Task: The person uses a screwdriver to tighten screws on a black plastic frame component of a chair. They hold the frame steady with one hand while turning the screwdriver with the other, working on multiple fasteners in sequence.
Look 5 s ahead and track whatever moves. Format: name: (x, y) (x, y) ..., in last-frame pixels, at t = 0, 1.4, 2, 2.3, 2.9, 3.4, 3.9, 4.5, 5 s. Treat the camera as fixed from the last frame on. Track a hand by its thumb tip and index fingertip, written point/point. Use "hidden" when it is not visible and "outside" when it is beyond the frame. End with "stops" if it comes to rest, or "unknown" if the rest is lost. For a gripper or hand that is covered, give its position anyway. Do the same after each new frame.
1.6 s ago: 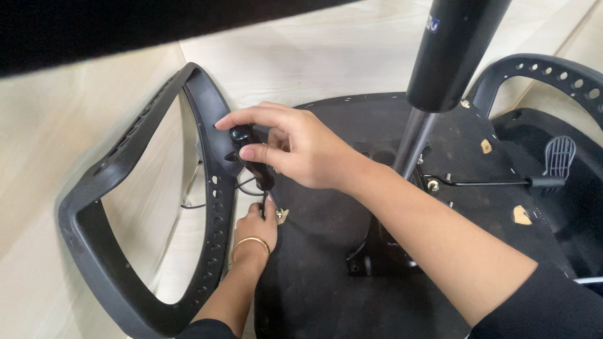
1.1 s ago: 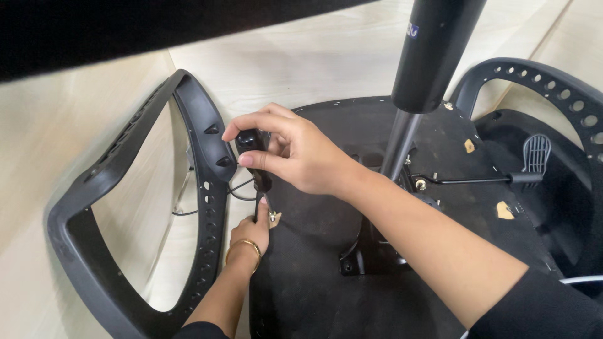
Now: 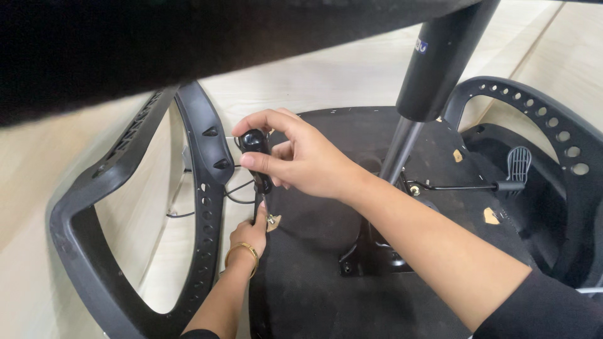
black-handled screwdriver: (261, 177) (257, 176) (252, 183) (250, 183) (255, 181) (251, 183) (248, 181) (250, 184) (251, 190)
left hand: (263, 202)/(258, 224) (260, 204)/(258, 224) (261, 203)/(257, 224) (260, 203)/(257, 225) (259, 203)/(257, 225) (259, 205)/(249, 198) (259, 205)/(253, 203) stops
right hand: (243, 160)/(234, 133) (237, 153)/(217, 116) (234, 163)/(215, 136) (223, 174)/(217, 145) (231, 171)/(220, 143) (225, 178)/(213, 149) (227, 177)/(215, 145) (221, 181)/(214, 152) (224, 193)/(211, 165)

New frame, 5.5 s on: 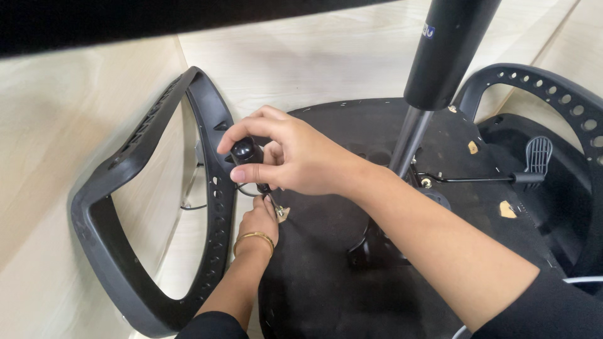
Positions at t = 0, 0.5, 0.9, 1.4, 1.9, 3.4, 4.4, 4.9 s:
black-handled screwdriver: (260, 182) (258, 177) (260, 178) (262, 178) (258, 184) (259, 175) (270, 172) (270, 179)
right hand: (236, 178)/(224, 156) (235, 178)/(221, 142) (244, 167)/(218, 145) (237, 166)/(217, 146) (225, 187)/(213, 158) (242, 167)/(228, 133) (253, 159)/(237, 124) (249, 163)/(233, 143)

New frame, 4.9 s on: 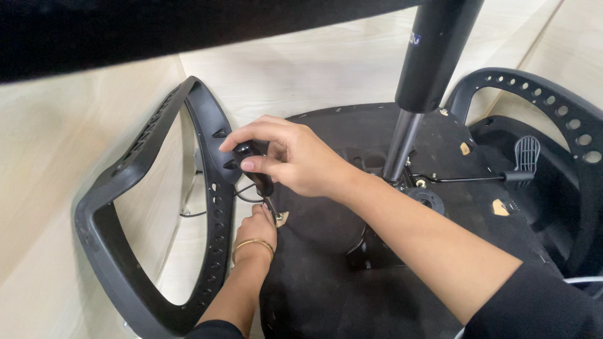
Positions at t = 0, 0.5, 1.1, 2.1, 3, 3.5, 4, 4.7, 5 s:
black-handled screwdriver: (262, 183) (273, 182) (268, 178) (268, 165) (385, 136) (443, 211) (515, 221) (442, 189) (441, 187)
small metal screw: (279, 218) (286, 219) (284, 214) (278, 209) (335, 189) (373, 176) (449, 171) hidden hidden
left hand: (264, 204)/(261, 215) (266, 206)/(263, 214) (278, 224)/(275, 200) (282, 208)/(268, 202) (319, 159)/(322, 157) (371, 161)/(377, 163) (437, 166)/(428, 165) (414, 171)/(420, 172) (320, 180)/(325, 177)
right hand: (241, 168)/(225, 149) (249, 175)/(240, 147) (246, 169)/(230, 146) (249, 155)/(240, 120) (358, 108)/(340, 111) (378, 152)/(378, 135) (448, 156)/(452, 166) (425, 194)/(435, 179) (421, 195)/(429, 183)

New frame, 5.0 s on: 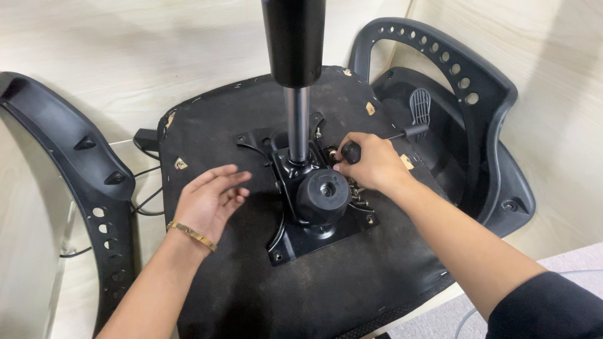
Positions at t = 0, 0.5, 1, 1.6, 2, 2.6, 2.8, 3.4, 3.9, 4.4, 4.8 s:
black-handled screwdriver: (352, 158) (349, 161) (362, 170) (199, 137) (175, 108) (182, 116) (183, 117) (174, 118) (170, 116) (166, 116) (150, 118)
left hand: (230, 175)/(235, 170) (195, 179)/(201, 177) (221, 183)/(225, 175) (214, 181)/(224, 165) (166, 160)/(188, 131) (195, 144)/(191, 141) (195, 135)/(188, 131) (183, 136)/(177, 131) (177, 135)/(173, 131) (177, 137)/(173, 132) (212, 193)/(162, 193)
right hand: (335, 169)/(341, 156) (334, 172)/(336, 154) (308, 120)/(289, 124) (166, 90)/(178, 57) (162, 89)/(152, 46) (161, 96)/(167, 53) (164, 107)/(155, 66) (157, 104)/(145, 60) (152, 102)/(140, 62) (145, 106)/(135, 68) (125, 108)/(118, 69)

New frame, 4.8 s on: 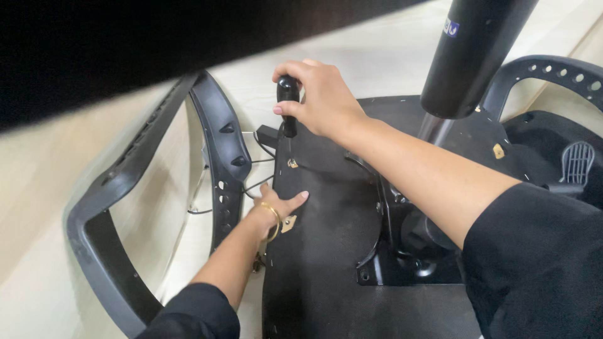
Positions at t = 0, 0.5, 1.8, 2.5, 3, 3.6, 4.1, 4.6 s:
black-handled screwdriver: (289, 122) (295, 126) (286, 138) (299, 132) (291, 129) (285, 126) (281, 126) (279, 128)
left hand: (308, 196)/(263, 186) (306, 200)/(276, 209) (315, 231)/(271, 204) (315, 230)/(265, 190) (316, 231)/(265, 190) (303, 136)/(292, 128) (302, 133)/(287, 125) (297, 135)/(283, 134)
right hand: (274, 111)/(278, 79) (287, 113)/(291, 88) (285, 142)/(277, 127) (302, 134)/(297, 110) (278, 123)/(288, 89) (275, 126)/(278, 94) (265, 114)/(273, 93) (271, 123)/(255, 87)

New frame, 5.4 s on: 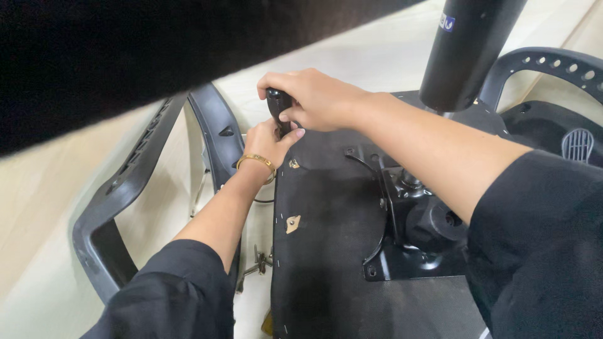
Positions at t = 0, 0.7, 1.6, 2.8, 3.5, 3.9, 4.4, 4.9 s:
black-handled screwdriver: (284, 125) (279, 132) (285, 124) (286, 132) (293, 134) (289, 130) (291, 134) (282, 137)
left hand: (303, 133)/(290, 132) (300, 134)/(283, 128) (301, 130)/(286, 130) (300, 141)/(283, 136) (322, 235)/(287, 182) stops
right hand: (287, 116)/(268, 95) (272, 134)/(267, 126) (285, 114)/(263, 103) (280, 122)/(270, 103) (286, 122)/(295, 104) (300, 119)/(281, 113) (275, 119)/(286, 101) (272, 141)/(271, 108)

